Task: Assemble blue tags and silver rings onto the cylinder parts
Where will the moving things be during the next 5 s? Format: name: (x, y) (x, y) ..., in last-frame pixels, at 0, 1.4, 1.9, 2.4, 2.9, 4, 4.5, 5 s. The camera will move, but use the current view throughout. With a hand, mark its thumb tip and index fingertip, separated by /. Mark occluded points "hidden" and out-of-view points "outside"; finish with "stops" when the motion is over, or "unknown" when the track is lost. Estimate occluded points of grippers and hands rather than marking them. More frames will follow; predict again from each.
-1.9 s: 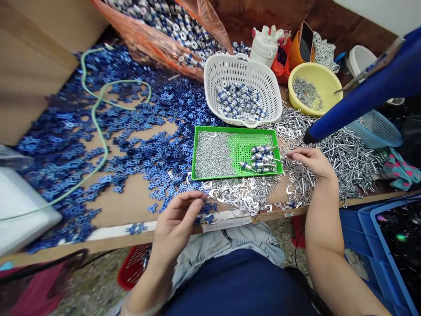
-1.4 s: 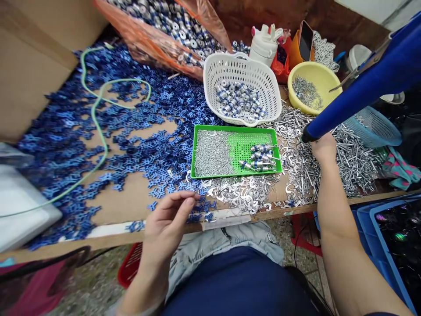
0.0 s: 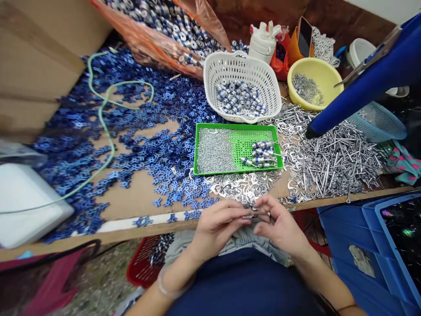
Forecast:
silver metal pin: (251, 216) (274, 188) (261, 184) hidden hidden hidden hidden hidden
silver metal pin: hidden hidden hidden hidden hidden (292, 182) (278, 181) (293, 188)
left hand: (246, 219)/(253, 214) (248, 107)/(246, 102) (252, 187)/(257, 177) (243, 200)/(236, 168) (216, 198)/(214, 178) (213, 199)/(216, 193) (234, 207)/(236, 200) (253, 197)/(255, 193)
right hand: (251, 225)/(255, 214) (280, 193)/(278, 190) (270, 188)/(267, 186) (243, 183)/(241, 175) (251, 151)/(247, 154) (301, 188)/(292, 183) (278, 184)/(275, 185) (287, 186)/(287, 187)

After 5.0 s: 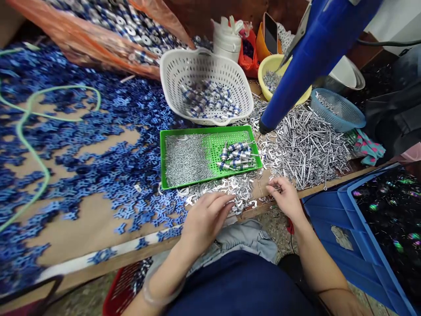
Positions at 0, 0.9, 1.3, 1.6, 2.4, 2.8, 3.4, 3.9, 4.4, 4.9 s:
silver metal pin: (274, 186) (252, 210) (244, 211) (243, 212) (242, 207) (265, 191) (254, 193) (242, 195) (228, 207) (223, 213)
blue and silver cylinder: hidden hidden hidden hidden hidden hidden hidden (228, 196) (204, 211) (211, 214)
left hand: (232, 204)/(235, 199) (231, 218)/(234, 217) (228, 217)/(232, 213) (226, 220)/(232, 213) (239, 211)/(229, 205) (200, 116)/(193, 109) (201, 117)/(200, 111) (226, 203)/(229, 191) (206, 217)/(213, 204) (208, 223)/(202, 213)
right hand: (268, 185)/(268, 186) (257, 211)/(254, 211) (247, 214)/(245, 215) (248, 215)/(247, 217) (249, 199)/(246, 205) (270, 187)/(266, 193) (301, 179)/(295, 184) (252, 199)/(246, 197) (237, 205)/(233, 211) (231, 214)/(227, 214)

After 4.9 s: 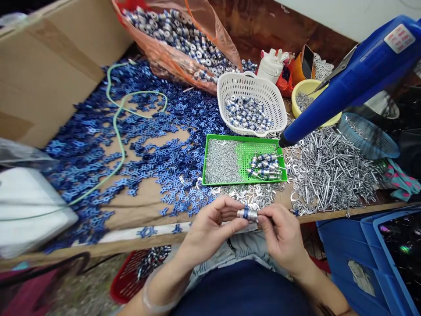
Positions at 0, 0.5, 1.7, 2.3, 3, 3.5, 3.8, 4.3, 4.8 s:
blue and silver cylinder: (248, 214) (249, 192) hidden hidden hidden hidden hidden hidden hidden
left hand: (246, 222)/(241, 212) (236, 218)/(232, 198) (165, 135)/(165, 131) (137, 133)/(152, 129) (173, 151)/(180, 143) (172, 159)/(177, 155) (177, 164)/(181, 153) (151, 143)/(156, 138) (130, 137)/(133, 133)
right hand: (265, 218)/(261, 218) (234, 192)/(236, 189) (203, 166)/(200, 163) (157, 118)/(176, 125) (193, 160)/(192, 154) (196, 137)/(188, 129) (190, 154)/(187, 154) (181, 179)/(179, 173) (184, 157)/(179, 163)

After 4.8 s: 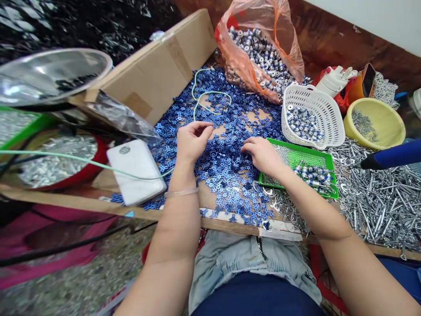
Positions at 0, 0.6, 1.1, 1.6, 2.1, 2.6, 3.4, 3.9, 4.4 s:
small blue tag: hidden hidden hidden (253, 151) (252, 149) (252, 147) (246, 144) stops
left hand: (213, 129)/(213, 126) (214, 129)/(215, 126) (214, 129)/(215, 126) (251, 157)/(255, 148) (250, 153)/(255, 145) (250, 152)/(255, 148) (247, 149)/(246, 145) (244, 146)/(247, 141) (243, 146)/(247, 140)
right hand: (247, 153)/(240, 157) (245, 165)/(242, 167) (237, 172)/(234, 169) (253, 156)/(252, 151) (253, 151)/(251, 149) (251, 150)/(250, 148) (247, 148)/(245, 146) (245, 144)/(249, 136) (244, 146)/(236, 141)

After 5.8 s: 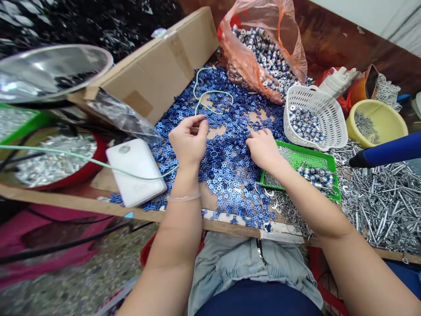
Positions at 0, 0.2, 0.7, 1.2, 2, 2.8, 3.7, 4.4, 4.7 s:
left hand: (207, 122)/(206, 117) (207, 122)/(207, 118) (207, 122)/(208, 118) (206, 121)/(207, 118) (211, 124)/(211, 119) (218, 124)/(219, 120) (239, 248)/(250, 241) (237, 244)/(251, 241) (251, 197)/(268, 190)
right hand: (247, 147)/(241, 154) (226, 181)/(222, 179) (250, 193)/(248, 189) (246, 157)/(241, 156) (256, 130)/(254, 113) (254, 182)/(258, 182) (254, 174)/(245, 175) (272, 231)/(267, 226) (279, 230)/(273, 228)

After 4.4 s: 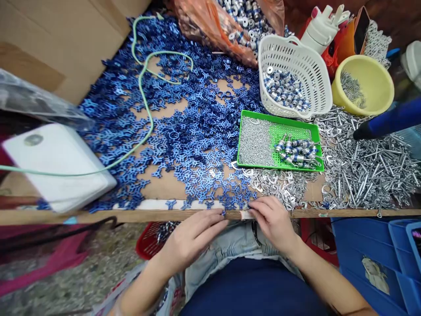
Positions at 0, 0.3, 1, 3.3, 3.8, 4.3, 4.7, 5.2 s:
small blue tag: hidden hidden hidden hidden hidden (239, 197) (260, 203) (270, 217)
silver metal pin: hidden hidden hidden hidden hidden (310, 192) (295, 189) (281, 215)
left hand: (213, 231)/(228, 225) (218, 181)/(236, 170) (239, 189)/(237, 184) (230, 200)/(237, 192) (242, 196)/(241, 189) (243, 195)/(239, 197) (251, 210)/(260, 204) (272, 218)/(271, 212)
right hand: (252, 212)/(247, 207) (259, 210)/(253, 209) (261, 205)/(255, 199) unknown

